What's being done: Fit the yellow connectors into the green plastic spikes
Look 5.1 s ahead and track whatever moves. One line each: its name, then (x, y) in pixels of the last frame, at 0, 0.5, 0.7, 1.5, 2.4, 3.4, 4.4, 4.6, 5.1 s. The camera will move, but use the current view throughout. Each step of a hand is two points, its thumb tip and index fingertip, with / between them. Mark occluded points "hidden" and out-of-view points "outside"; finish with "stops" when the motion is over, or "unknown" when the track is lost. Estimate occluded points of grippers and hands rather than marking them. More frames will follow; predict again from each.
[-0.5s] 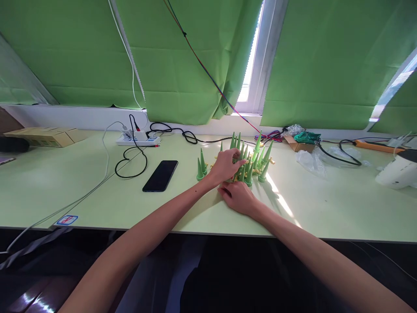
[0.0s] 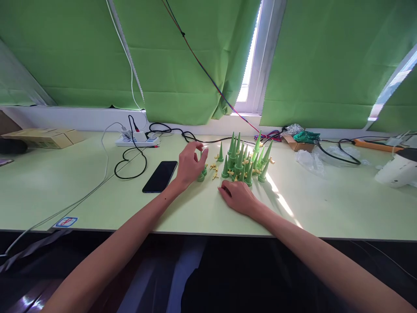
green plastic spike: (200, 176) (199, 168) (198, 165) (210, 174) (216, 174) (216, 174) (218, 176) stops
yellow connector: (215, 177) (215, 177) (215, 177) (216, 180) (222, 187) (223, 181) stops
left hand: (208, 150)/(205, 149) (207, 158)/(203, 159) (209, 160)/(206, 169) (216, 171)/(215, 174) (220, 176)/(217, 179) (223, 176)/(220, 180) (227, 176)/(224, 180) stops
right hand: (222, 189)/(224, 193) (223, 187)/(221, 186) (222, 187)/(217, 179) (225, 186)/(218, 185) (222, 189)/(221, 188) (225, 184)/(223, 184) (225, 184)/(223, 185) (226, 183)/(224, 186) (226, 183)/(227, 190)

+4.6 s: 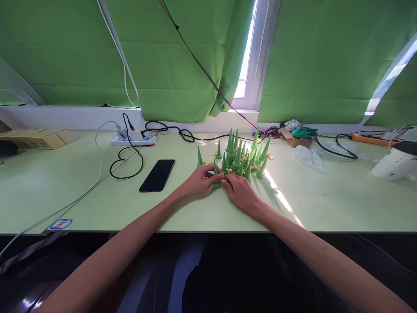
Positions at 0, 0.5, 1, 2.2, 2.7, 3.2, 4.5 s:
yellow connector: (223, 180) (222, 181) (221, 178) (223, 179) (222, 180) (223, 177) (228, 173)
left hand: (225, 175)/(222, 180) (225, 175)/(223, 179) (222, 169)/(221, 174) (223, 170)/(220, 177) (223, 171)/(222, 177) (215, 163)/(223, 173) (224, 175)/(219, 176)
right hand: (224, 181)/(222, 184) (224, 181)/(225, 188) (221, 180)/(221, 179) (222, 180)/(223, 181) (223, 181)/(223, 185) (223, 179)/(226, 188) (229, 174)/(231, 184)

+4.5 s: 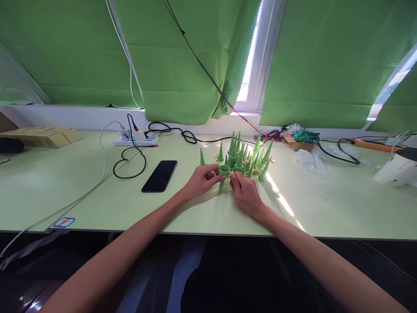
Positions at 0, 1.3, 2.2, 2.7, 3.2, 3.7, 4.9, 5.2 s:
green plastic spike: (223, 175) (224, 171) (222, 183) (224, 187) (222, 185) (222, 187) (221, 176) (218, 174)
left hand: (227, 177)/(222, 178) (226, 178)/(225, 178) (225, 174)/(218, 184) (228, 179)/(225, 179) (227, 175)/(229, 174) (228, 177)/(231, 179) (225, 183)/(228, 180) (226, 179)/(225, 181)

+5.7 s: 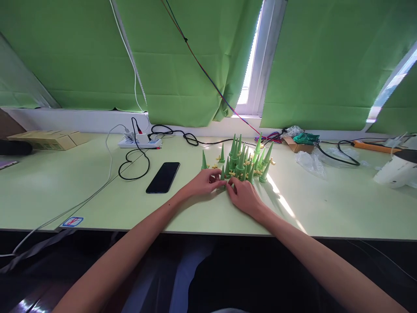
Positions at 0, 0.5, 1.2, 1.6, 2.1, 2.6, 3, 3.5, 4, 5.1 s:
left hand: (226, 182)/(222, 183) (214, 176)/(220, 169) (215, 179)/(222, 176) (215, 179)/(221, 177) (216, 179)/(218, 183) (216, 178)/(218, 181) (215, 176)/(217, 179) (217, 177)/(218, 174) (218, 177)/(218, 172) (212, 163)/(215, 162)

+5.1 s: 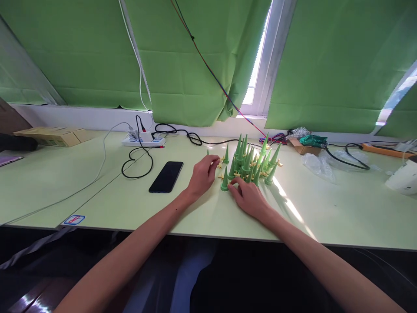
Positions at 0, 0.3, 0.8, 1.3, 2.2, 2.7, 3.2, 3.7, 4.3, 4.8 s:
yellow connector: (220, 161) (227, 167) (232, 175) (237, 175) (236, 177) (235, 179) stops
left hand: (217, 162)/(220, 162) (223, 171)/(226, 168) (229, 177)/(231, 176) (229, 171)/(227, 166) (230, 169)/(228, 177) (229, 168)/(227, 173) (232, 171)/(230, 175) stops
right hand: (231, 185)/(231, 186) (233, 182)/(232, 177) (234, 183)/(231, 181) (240, 179)/(239, 178) (238, 180)/(237, 179) (237, 181)/(235, 181) stops

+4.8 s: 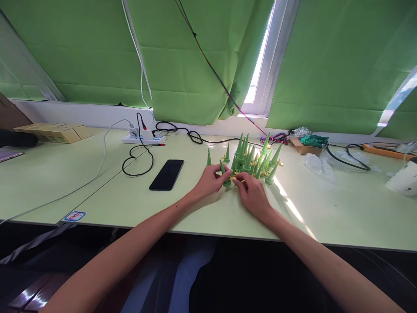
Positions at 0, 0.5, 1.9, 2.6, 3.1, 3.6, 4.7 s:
right hand: (236, 180)/(234, 181) (235, 179)/(238, 190) (233, 184)/(233, 185) (232, 185)/(232, 181) (234, 182)/(235, 190) (233, 183)/(235, 189) (232, 185)/(232, 183)

